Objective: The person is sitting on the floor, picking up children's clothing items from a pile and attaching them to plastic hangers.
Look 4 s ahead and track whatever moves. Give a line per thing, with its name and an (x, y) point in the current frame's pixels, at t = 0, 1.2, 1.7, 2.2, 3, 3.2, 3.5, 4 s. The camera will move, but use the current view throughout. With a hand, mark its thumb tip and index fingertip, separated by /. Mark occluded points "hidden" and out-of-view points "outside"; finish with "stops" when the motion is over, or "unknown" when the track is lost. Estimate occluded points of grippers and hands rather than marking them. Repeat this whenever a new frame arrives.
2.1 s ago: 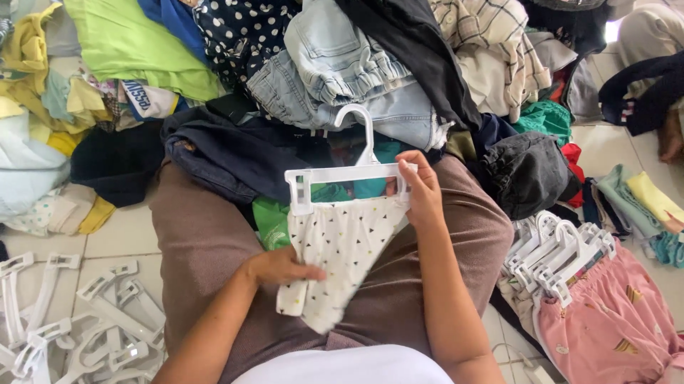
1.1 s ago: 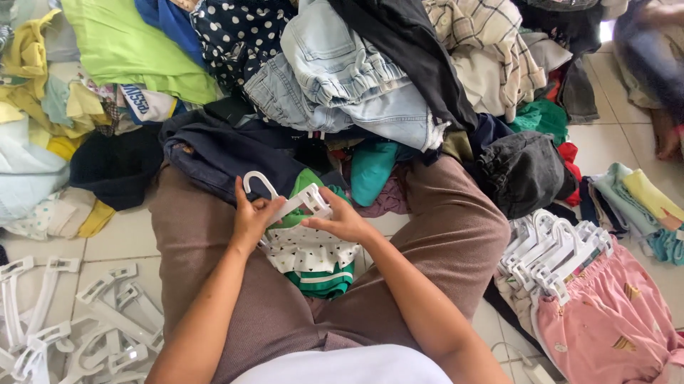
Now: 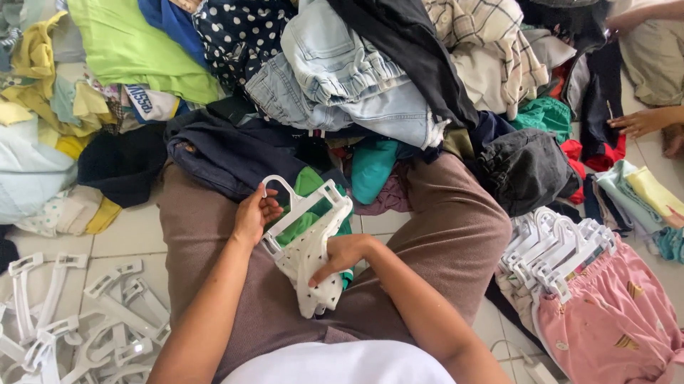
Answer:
white plastic clip hanger: (299, 209) (317, 193) (321, 172) (310, 179) (283, 157) (299, 171) (294, 182) (351, 217)
white shorts with small dark print: (314, 259) (320, 246) (314, 223) (307, 230) (302, 208) (305, 224) (318, 226) (351, 230)
left hand: (259, 185)/(273, 193) (277, 187)/(280, 183) (276, 182)/(282, 184) (281, 189)/(275, 187) (253, 191)/(272, 176) (272, 204)/(282, 187) (263, 223)/(277, 204) (267, 227)/(274, 212)
right hand: (319, 284)/(316, 276) (342, 182)/(344, 182) (362, 163)/(355, 172) (355, 166)/(341, 190) (315, 203)/(310, 202) (298, 231)/(296, 222) (331, 225)/(336, 232) (369, 246)/(367, 219)

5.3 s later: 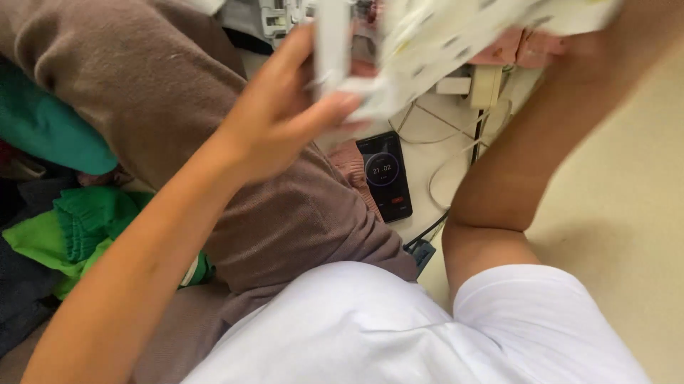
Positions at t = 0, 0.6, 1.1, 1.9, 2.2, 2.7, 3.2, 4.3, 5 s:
white plastic clip hanger: (333, 53) outside outside stops
white shorts with small dark print: (460, 37) outside outside stops
bright lime green shorts: (48, 243) (48, 243) (48, 243) (48, 243) (48, 243) (48, 243) (48, 243) (60, 238) (79, 227)
left hand: (352, 109)/(352, 33) (350, 75)/(344, 49) (173, 141)/(187, 128) (176, 186)/(179, 174) (174, 195)/(172, 178) outside outside (9, 252)/(21, 225) (48, 283)/(58, 247)

